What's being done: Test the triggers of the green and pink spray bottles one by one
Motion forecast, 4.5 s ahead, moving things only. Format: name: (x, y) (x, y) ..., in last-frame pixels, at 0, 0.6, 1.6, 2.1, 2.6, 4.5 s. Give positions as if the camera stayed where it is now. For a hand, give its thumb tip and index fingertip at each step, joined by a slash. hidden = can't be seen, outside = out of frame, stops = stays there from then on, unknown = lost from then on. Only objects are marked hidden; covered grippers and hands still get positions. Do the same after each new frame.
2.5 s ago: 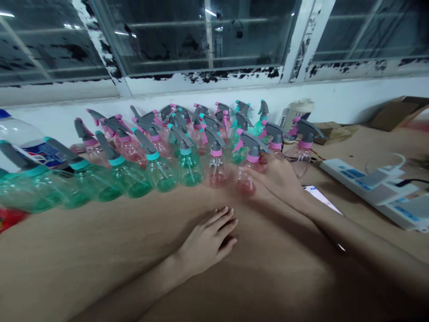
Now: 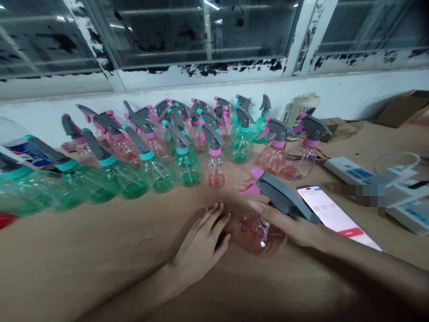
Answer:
right hand: (253, 203)/(243, 198) (254, 201)/(255, 205) (252, 200)/(258, 205) (251, 203)/(242, 206) (252, 195)/(254, 201) (253, 197)/(255, 202)

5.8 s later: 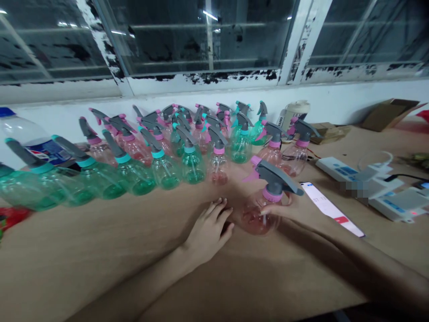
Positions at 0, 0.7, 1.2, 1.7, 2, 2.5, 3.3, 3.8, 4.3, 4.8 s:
pink spray bottle: (265, 203) (248, 166) (243, 158) (246, 154) stops
pink spray bottle: (271, 149) (271, 149) (271, 149) (270, 152) (281, 171) (289, 205) (259, 208) (259, 201) (260, 205) (256, 203)
right hand: (257, 207)/(257, 181) (252, 167)/(257, 162) (251, 158)/(255, 152) (268, 151)/(275, 149) (278, 173)/(284, 168) (286, 204)/(276, 179) (240, 202)/(237, 194) (241, 201)/(236, 197) (240, 201)/(243, 202) (241, 203)/(233, 197)

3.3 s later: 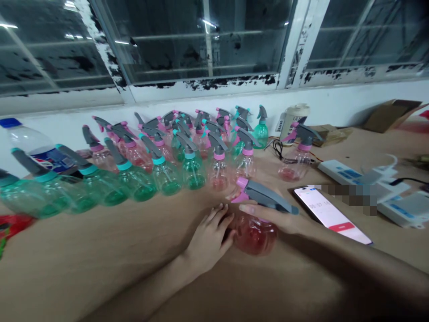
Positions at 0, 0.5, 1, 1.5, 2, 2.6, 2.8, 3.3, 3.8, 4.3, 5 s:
right hand: (241, 209)/(238, 201) (241, 208)/(237, 204) (241, 209)/(243, 210) (242, 210)/(233, 204) (242, 209)/(239, 207) (243, 206)/(245, 206) (242, 207)/(238, 204) (240, 206)/(239, 205) (241, 206)/(243, 200) (238, 204)/(245, 205) (240, 207)/(246, 204)

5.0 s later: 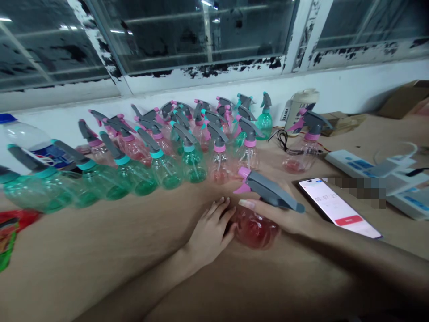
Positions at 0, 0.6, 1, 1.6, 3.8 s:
pink spray bottle: (259, 214) (261, 217) (262, 219) (270, 203) (273, 149)
pink spray bottle: (306, 146) (306, 146) (306, 146) (306, 146) (336, 157)
right hand: (241, 202)/(246, 199) (238, 200)/(251, 202) (245, 224)/(243, 197) (271, 202)/(268, 187) (306, 170)/(315, 160)

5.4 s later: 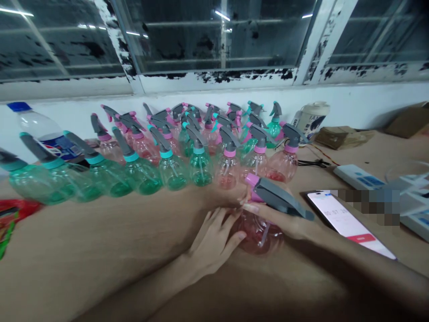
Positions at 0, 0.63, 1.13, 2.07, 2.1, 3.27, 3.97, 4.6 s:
pink spray bottle: (264, 219) (265, 211) (268, 213) (269, 213) (268, 213) hidden (268, 212) (270, 219)
left hand: (243, 233)/(243, 212) (237, 223)/(234, 205) (231, 222)/(228, 204) stops
right hand: (243, 205)/(242, 205) (248, 199)/(242, 198) (251, 197)/(254, 196) (247, 202)/(273, 208) (247, 202)/(273, 208) unknown

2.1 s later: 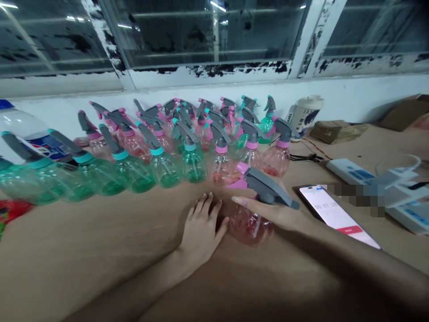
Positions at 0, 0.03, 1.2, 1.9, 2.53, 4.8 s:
left hand: (224, 217)/(221, 203) (224, 217)/(221, 203) (223, 218)/(221, 202) (224, 218)/(221, 202) (224, 218)/(221, 203) (11, 204)/outside

